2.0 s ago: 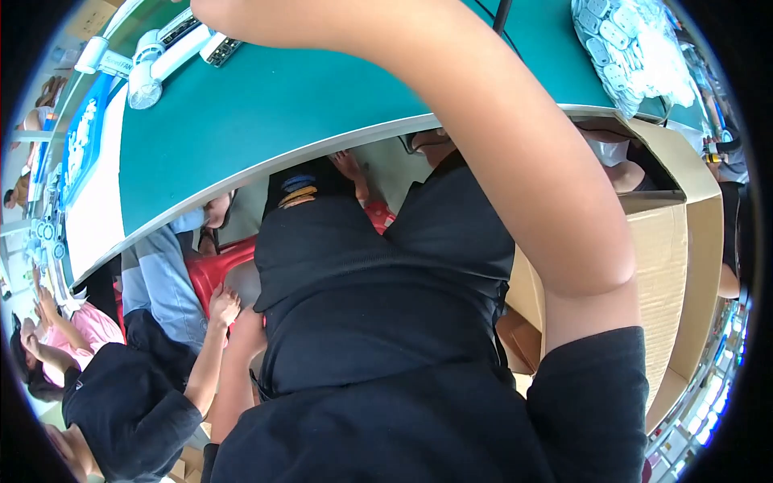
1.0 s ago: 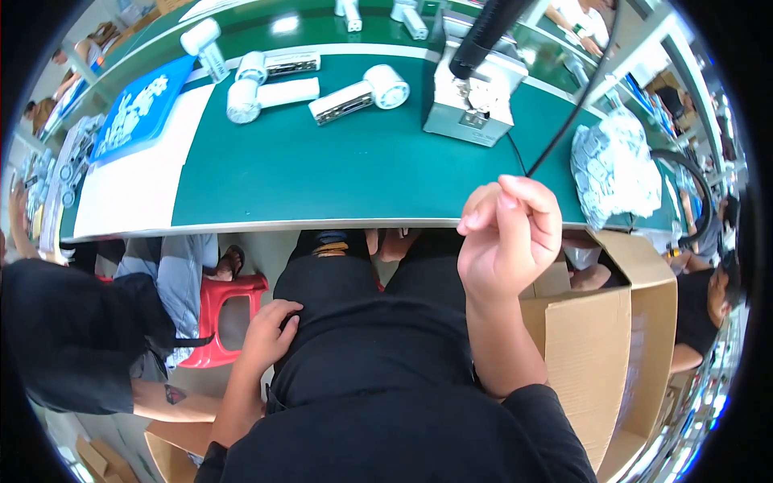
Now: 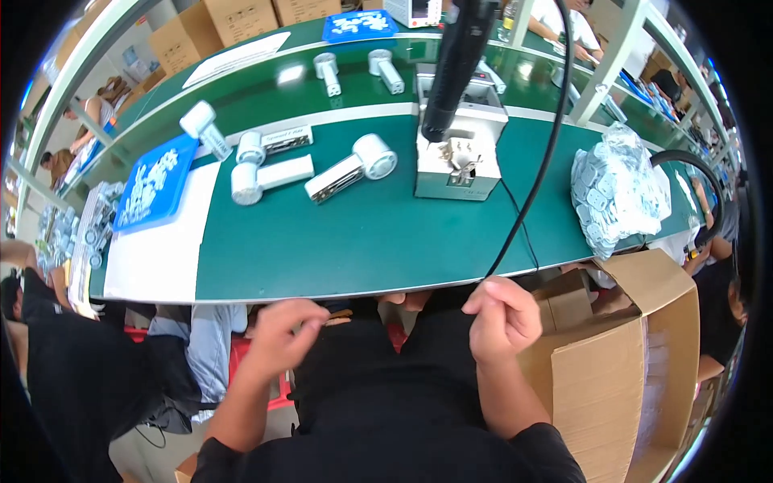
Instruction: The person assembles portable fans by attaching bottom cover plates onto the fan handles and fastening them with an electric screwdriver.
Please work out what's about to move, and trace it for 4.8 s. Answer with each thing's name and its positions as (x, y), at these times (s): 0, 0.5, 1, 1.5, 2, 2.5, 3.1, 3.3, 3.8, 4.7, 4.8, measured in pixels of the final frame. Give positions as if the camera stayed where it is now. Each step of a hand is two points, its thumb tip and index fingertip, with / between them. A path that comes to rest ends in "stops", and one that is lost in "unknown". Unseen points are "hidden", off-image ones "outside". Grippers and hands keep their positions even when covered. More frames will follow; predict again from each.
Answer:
light blue handheld fan: (350, 169) (350, 169) (350, 169) (350, 169) (350, 169) (350, 169) (350, 169) (350, 169) (350, 169) (336, 174) (328, 176)
light blue handheld fan: (327, 74) hidden hidden hidden (566, 197) (536, 158) (502, 151) (504, 161) (530, 172) stops
small pale blue cover plate: hidden hidden hidden hidden hidden hidden hidden hidden hidden (578, 227) (508, 240)
left hand: (315, 321)/(321, 317) (328, 82)/(307, 80) (292, 67)/(289, 64) unknown
right hand: (489, 290)/(489, 284) (664, 154)/(659, 149) (626, 184)/(625, 179) (635, 174)/(634, 160) (628, 174)/(623, 158) (634, 176)/(632, 163) (628, 175)/(626, 161) (628, 180)/(626, 163) (634, 176)/(633, 162) (587, 233)/(607, 204) (513, 245)/(530, 204)

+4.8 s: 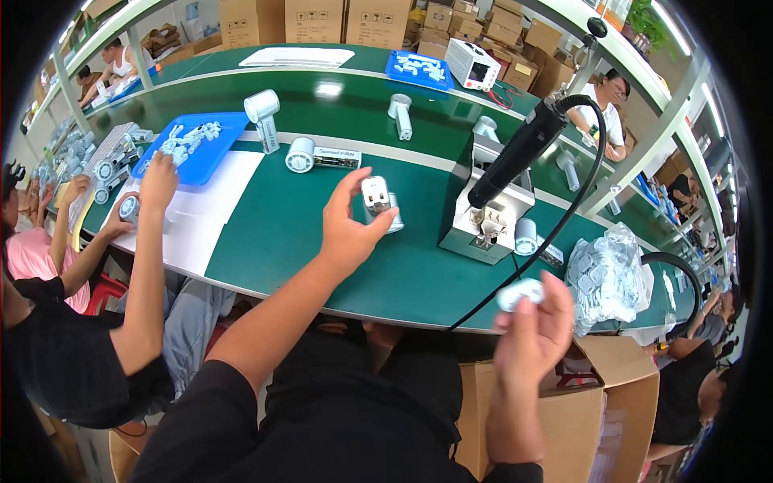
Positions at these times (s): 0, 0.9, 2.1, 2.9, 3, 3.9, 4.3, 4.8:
black electric screwdriver: (517, 151) (517, 151) (517, 151) (517, 151) (517, 151) (547, 171) (540, 175) (530, 135)
light blue handheld fan: (380, 203) (413, 264) (415, 263) (410, 274) (411, 267) (407, 248) (409, 250) (418, 246)
small pale blue cover plate: (521, 295) (452, 258) (455, 265) (419, 269) (415, 261) (413, 233) (416, 236) (424, 236)
left hand: (390, 214)/(372, 177) (429, 298)/(422, 241) (434, 293)/(431, 236) (427, 301)/(420, 234) (423, 285)/(418, 232) (421, 251)/(420, 218) (423, 251)/(421, 222) (433, 253)/(427, 222)
right hand: (523, 299)/(543, 272) (456, 257)/(460, 246) (464, 270)/(469, 243) (419, 269)/(423, 252) (439, 250)/(446, 234) (533, 149)/(532, 160) (528, 152)/(528, 162) (544, 95)/(515, 94)

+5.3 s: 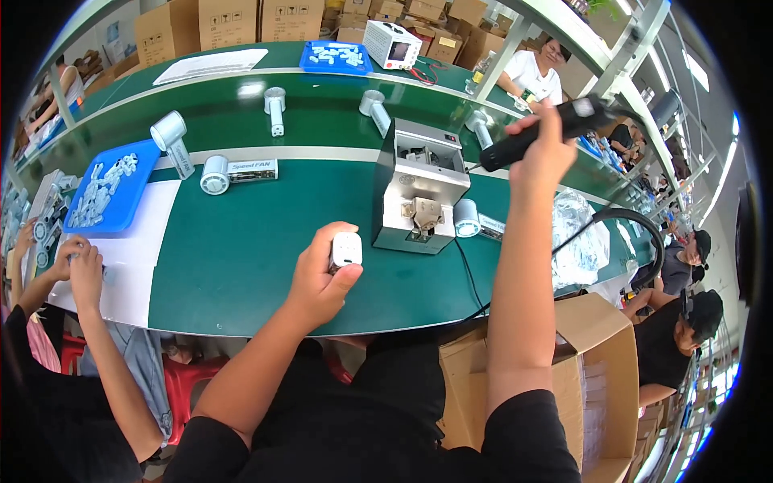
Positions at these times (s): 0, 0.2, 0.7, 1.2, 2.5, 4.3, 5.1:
black electric screwdriver: (543, 133) (531, 146) (491, 156) (488, 160) (462, 131) (461, 127) (470, 170)
light blue handheld fan: (344, 256) (349, 257) (348, 262) (344, 259) (350, 255) (355, 255) (210, 216)
left hand: (361, 266)/(351, 229) (359, 262)/(351, 228) (354, 263)/(349, 229) (352, 265)/(348, 229) (373, 265)/(359, 230) (377, 266)/(362, 230) (200, 182)/(180, 178)
right hand: (545, 99)/(542, 107) (530, 111)/(525, 122) (472, 132)/(474, 143) (470, 139)/(470, 145) (432, 88)/(413, 96) (432, 87)/(421, 96) (447, 161)/(449, 143)

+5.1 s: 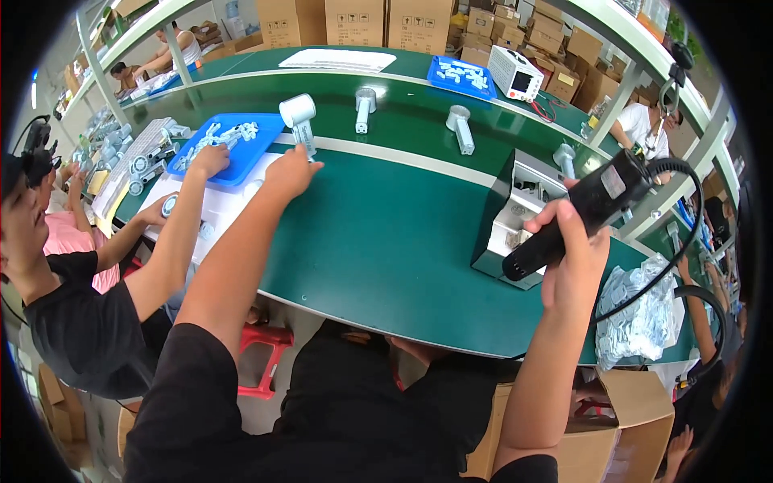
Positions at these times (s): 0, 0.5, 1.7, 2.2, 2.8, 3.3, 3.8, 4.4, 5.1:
black electric screwdriver: (577, 214) (586, 202) (566, 175) stops
light blue handheld fan: (330, 197) (285, 174) stops
light blue handheld fan: (365, 109) (365, 109) (439, 291) (435, 297) (439, 307) (429, 280) (527, 332) (440, 261) (437, 252)
small pale blue cover plate: hidden hidden hidden hidden hidden hidden (459, 447) (380, 270) (450, 266)
left hand: (321, 166)/(301, 157) (373, 138)/(370, 125) (440, 396)/(438, 387) (444, 361)/(448, 354) (471, 373)/(472, 370) (430, 375)/(426, 373) (475, 478)/(498, 454) (392, 271)/(405, 266) (461, 282)/(463, 272)
right hand: (560, 200)/(564, 183) (573, 210)/(595, 193) (420, 288)/(450, 266) (430, 279)/(459, 261) (426, 280)/(452, 258) (431, 285)/(463, 263) (497, 333)/(538, 319) (433, 276)/(455, 257) (450, 276)/(458, 252)

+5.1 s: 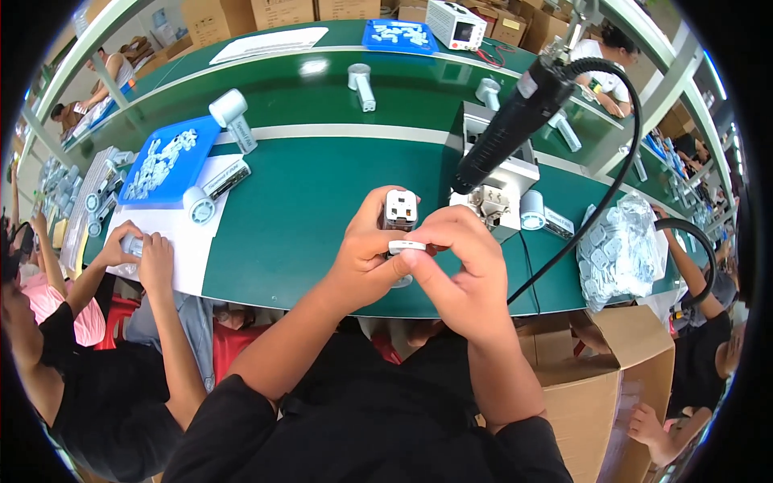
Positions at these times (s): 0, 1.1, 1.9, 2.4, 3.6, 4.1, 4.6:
black electric screwdriver: (512, 123) (512, 123) (572, 159) (552, 160) (569, 161) (499, 187) (570, 180)
light blue handheld fan: (399, 222) (399, 246) (416, 247) (420, 247) (428, 242) (442, 239) (442, 235)
small pale blue cover plate: (407, 246) (404, 243) (415, 232) (422, 233) (433, 234) (450, 233) (451, 227)
left hand: (423, 260)/(424, 248) (406, 270)/(396, 201) (420, 250)/(419, 207) (429, 254)/(425, 212) (444, 254)/(436, 213) (464, 258)/(451, 214) (460, 252)/(446, 208)
right hand: (409, 258)/(412, 233) (407, 240)/(401, 222) (543, 137)/(548, 130) (530, 142)/(534, 137) (609, 118)/(564, 81) (569, 120)/(543, 100) (604, 142)/(591, 128)

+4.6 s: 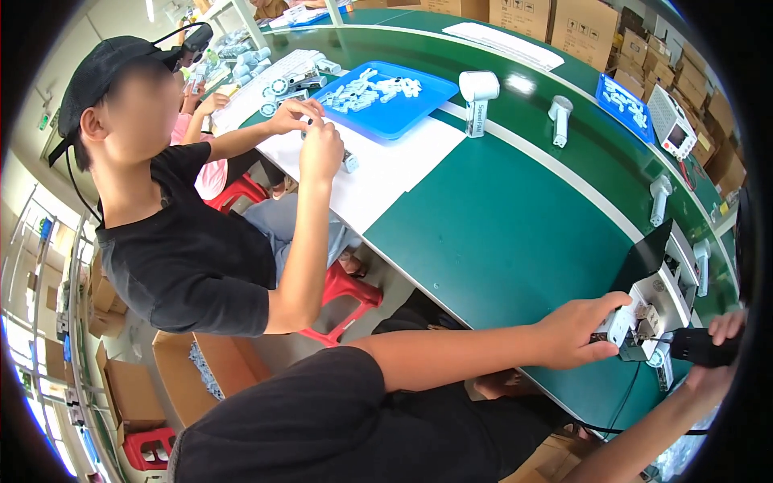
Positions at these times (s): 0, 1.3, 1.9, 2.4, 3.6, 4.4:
black electric screwdriver: (707, 345) (707, 314) (729, 327) (726, 312) (680, 374) (618, 200)
light blue handheld fan: (560, 120) (560, 120) (560, 120) (560, 120) (560, 120) (585, 108)
small pale blue cover plate: (621, 326) (604, 322) (607, 327) (609, 332) hidden hidden
left hand: (615, 352)/(625, 308) (604, 349)/(609, 302) (604, 351)/(612, 311) (607, 356)/(614, 315) (536, 164)/(517, 145) (576, 75)/(555, 70)

